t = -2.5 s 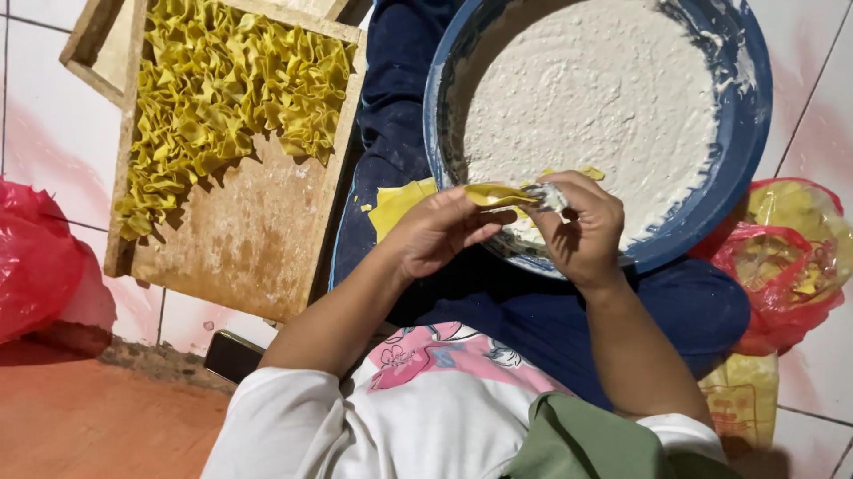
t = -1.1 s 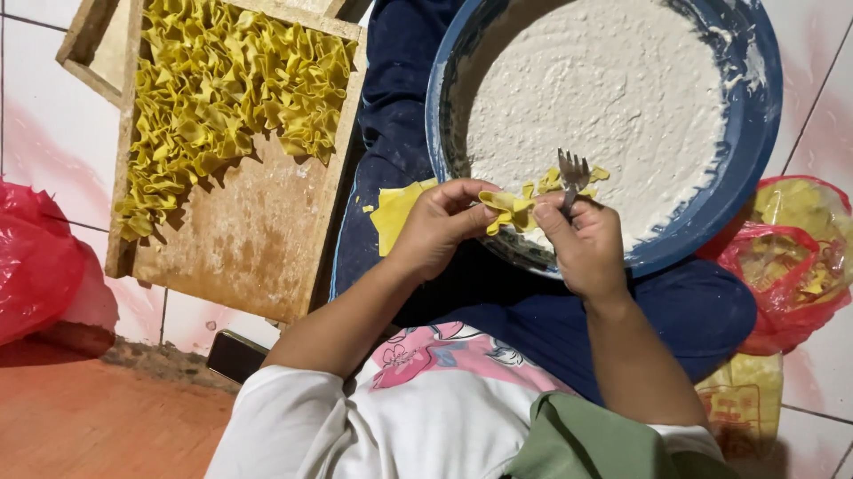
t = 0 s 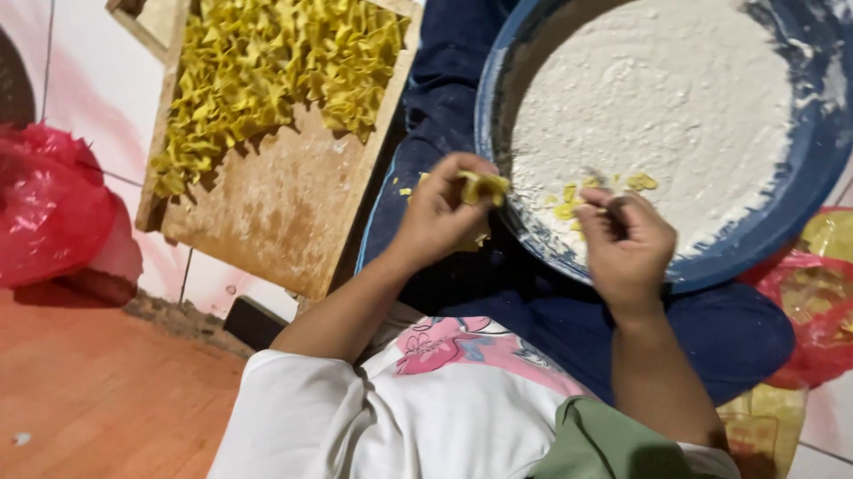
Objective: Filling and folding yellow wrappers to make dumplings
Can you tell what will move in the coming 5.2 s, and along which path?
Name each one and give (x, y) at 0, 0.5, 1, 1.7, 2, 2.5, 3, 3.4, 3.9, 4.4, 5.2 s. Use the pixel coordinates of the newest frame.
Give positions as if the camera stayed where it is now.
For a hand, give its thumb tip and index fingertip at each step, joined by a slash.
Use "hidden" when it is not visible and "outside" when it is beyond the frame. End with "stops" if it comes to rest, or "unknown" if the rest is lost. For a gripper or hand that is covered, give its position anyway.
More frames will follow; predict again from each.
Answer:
metal fork: (608, 206) (621, 184) (620, 185) (618, 181) (617, 180) (603, 178) (573, 208) (555, 207) (557, 216) (552, 211) (559, 190)
yellow dumpling wrapper: (482, 186) (297, 119) hidden hidden hidden hidden hidden hidden hidden hidden hidden
yellow dumpling wrapper: (445, 207) (445, 207) (445, 207) (445, 207) (445, 207) (445, 207) (454, 205) (456, 200) (451, 180) (449, 180) (478, 166)
left hand: (491, 200)/(492, 171) (299, 126)/(296, 124) (323, 114)/(323, 102) (318, 78)/(328, 87) (313, 115)/(305, 97) (318, 111)/(310, 69) (449, 249)/(452, 241) (442, 233)/(441, 228) (408, 160)/(425, 154) (429, 181)/(438, 149) (452, 149)/(467, 143)
right hand: (578, 201)/(586, 200) (590, 195)/(592, 188) (589, 197)/(590, 188) (592, 193)/(591, 188) (593, 192)/(591, 187) (589, 197)/(595, 187) (600, 225)/(594, 213) (577, 223)/(570, 217) (573, 227)/(566, 219) (564, 218)/(557, 213) (579, 216)/(575, 206)

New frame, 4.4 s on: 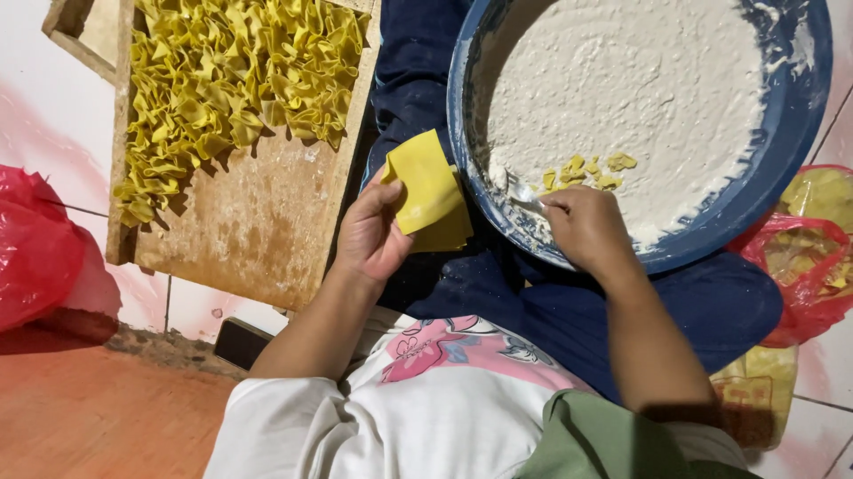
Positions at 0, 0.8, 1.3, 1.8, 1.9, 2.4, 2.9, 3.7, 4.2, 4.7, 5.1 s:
metal fork: (532, 200) (536, 179) (525, 170) (546, 208) (549, 212) (597, 220) (575, 242) (602, 196) (567, 185) (557, 196) (615, 181)
yellow dumpling wrapper: (424, 181) (451, 163) (467, 151) (513, 183) (516, 190) (528, 200) (534, 210) (532, 206) (541, 204) (538, 206) (381, 163)
left hand: (403, 185)/(409, 151) (423, 149)/(437, 141) (432, 135)/(453, 129) (485, 151)/(510, 160) (503, 159)/(525, 177) (511, 176)/(535, 167) (538, 211)/(538, 191) (524, 206)/(529, 189) (539, 211)/(543, 190) (532, 220)/(542, 192) (384, 167)/(378, 161)
right hand: (545, 206)/(538, 201) (559, 204)/(553, 194) (559, 192)/(559, 185) (548, 198)/(549, 194) (549, 202)/(554, 197) (542, 199)/(554, 190) (538, 218)/(544, 205) (577, 195)/(563, 205) (536, 221)/(556, 202) (545, 205)/(551, 208) (597, 177)/(605, 186)

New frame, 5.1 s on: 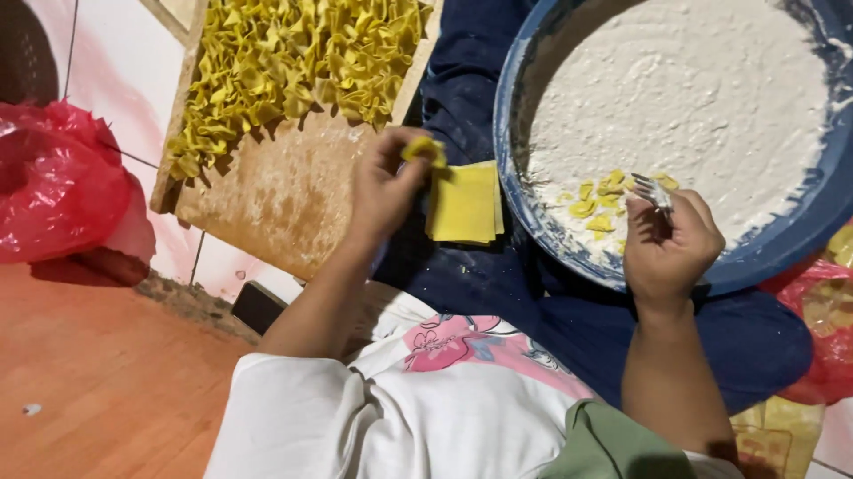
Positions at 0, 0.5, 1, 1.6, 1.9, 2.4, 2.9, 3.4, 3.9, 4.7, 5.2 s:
metal fork: (657, 200) (652, 198) (657, 203) (628, 182) (615, 176) (593, 180) (579, 185) (577, 192) (563, 204) (582, 179) (566, 185)
yellow dumpling wrapper: (424, 150) (301, 109) (311, 85) hidden hidden hidden hidden hidden hidden hidden hidden
yellow dumpling wrapper: (462, 204) (462, 204) (462, 204) (462, 204) (472, 192) (474, 192) (486, 180) (454, 159) (475, 195) (493, 148) (535, 171)
left hand: (427, 154)/(422, 147) (307, 111)/(302, 122) (320, 90)/(313, 91) (361, 144)/(368, 141) (490, 236)/(486, 224) (491, 234)/(487, 231) (464, 194)/(463, 197) (440, 184)/(440, 186) (470, 206)/(473, 203) (462, 129)/(486, 104) (503, 145)/(527, 136)
right hand: (639, 193)/(645, 204) (637, 188)/(635, 205) (641, 195)/(636, 196) (633, 196)/(636, 184) (628, 199)/(626, 185) (612, 206)/(605, 190) (606, 208)/(593, 196) (602, 219)/(593, 207) (585, 224)/(578, 212) (603, 212)/(603, 197) (591, 209)/(595, 201)

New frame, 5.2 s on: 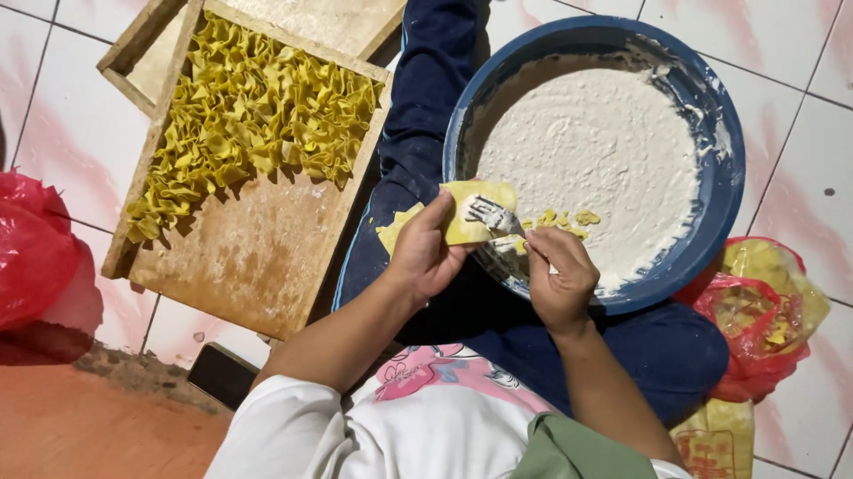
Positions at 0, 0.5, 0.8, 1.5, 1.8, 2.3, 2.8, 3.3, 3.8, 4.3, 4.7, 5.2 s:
metal fork: (504, 221) (550, 248) (514, 283) (543, 270) (513, 300) (526, 271) (555, 247) (521, 236) (525, 222) (523, 231) (521, 236) (527, 244)
yellow dumpling wrapper: (478, 212) (481, 223) (482, 252) (487, 254) (488, 268) (484, 267) (502, 273) (497, 256) (371, 214) (328, 189) stops
left hand: (450, 191)/(469, 184) (449, 197)/(473, 198) (468, 221)/(488, 236) (469, 252)/(493, 239) (484, 266)/(489, 249) (478, 268)/(486, 249) (489, 276)/(495, 255) (487, 266)/(492, 242) (375, 216)/(367, 206) (337, 194)/(329, 191) (333, 194)/(321, 178) (419, 278)/(421, 271)
right hand: (527, 240)/(529, 232) (522, 263)/(539, 254) (516, 284)/(512, 261) (497, 258)/(509, 257) (480, 284)/(492, 269) (509, 271)/(508, 259) (525, 267)/(525, 265) (503, 259)/(505, 251) (505, 251)/(507, 237) (505, 255)/(507, 251) (510, 256)/(514, 250) (553, 265)/(549, 254)

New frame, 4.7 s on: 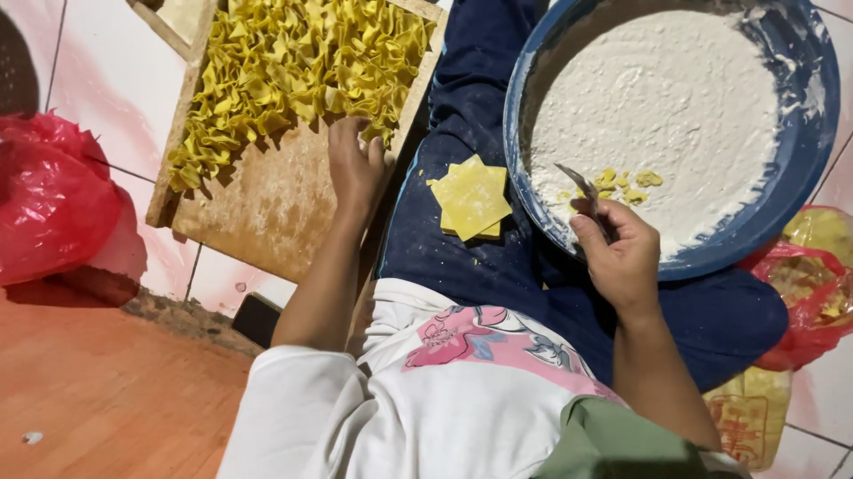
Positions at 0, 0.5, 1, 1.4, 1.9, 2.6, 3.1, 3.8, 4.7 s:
metal fork: (588, 192) (581, 202) (570, 197) (560, 204) (557, 200) (554, 201) (560, 183) (568, 186) (564, 162)
yellow dumpling wrapper: (471, 197) (479, 193) (462, 164) (485, 152) (481, 146) (484, 147) (521, 171) (470, 140) (534, 153)
left hand: (380, 142)/(368, 125) (477, 232)/(479, 225) (430, 157)/(435, 162) (451, 145)/(456, 123) (448, 139)/(459, 125) (449, 138)/(461, 127) (488, 160)/(499, 157) (431, 124)/(449, 122) (505, 132)/(522, 135)
right hand: (573, 213)/(577, 207) (608, 225)/(604, 213) (598, 215)/(588, 210) (576, 212)/(570, 206) (575, 209)/(569, 203) (571, 213)/(565, 208) (575, 207)/(572, 192) (591, 200)/(589, 199) (589, 176)/(592, 165)

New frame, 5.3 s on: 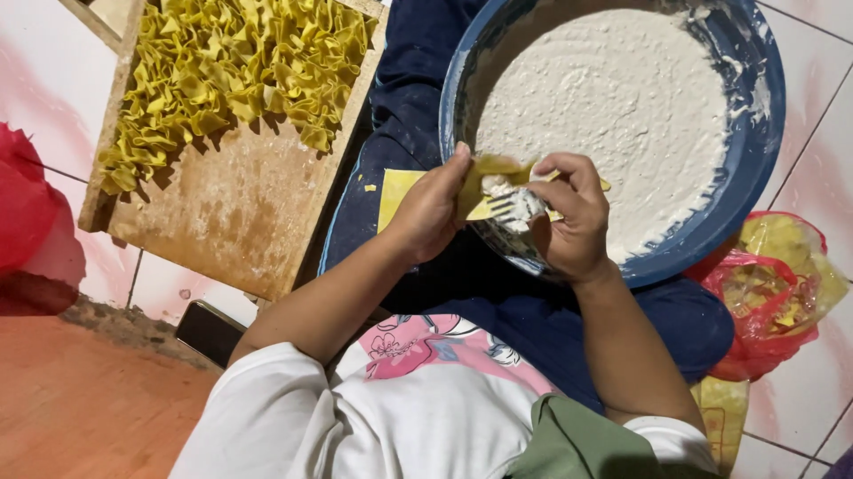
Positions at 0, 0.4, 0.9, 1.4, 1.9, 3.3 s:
metal fork: (520, 205) (535, 215) (538, 220) (580, 189) (580, 180) (546, 182)
yellow dumpling wrapper: (493, 182) (494, 197) (513, 200) (518, 195) (525, 197) (517, 193)
left hand: (468, 145)/(493, 171) (486, 161)/(514, 153) (513, 199)/(516, 181) (500, 191)/(505, 171) (511, 198)/(512, 179) (506, 198)/(511, 195)
right hand: (526, 210)/(524, 188) (507, 207)/(515, 188) (510, 213)/(517, 194) (552, 196)/(549, 175) (548, 188)/(549, 203) (523, 198)/(535, 194)

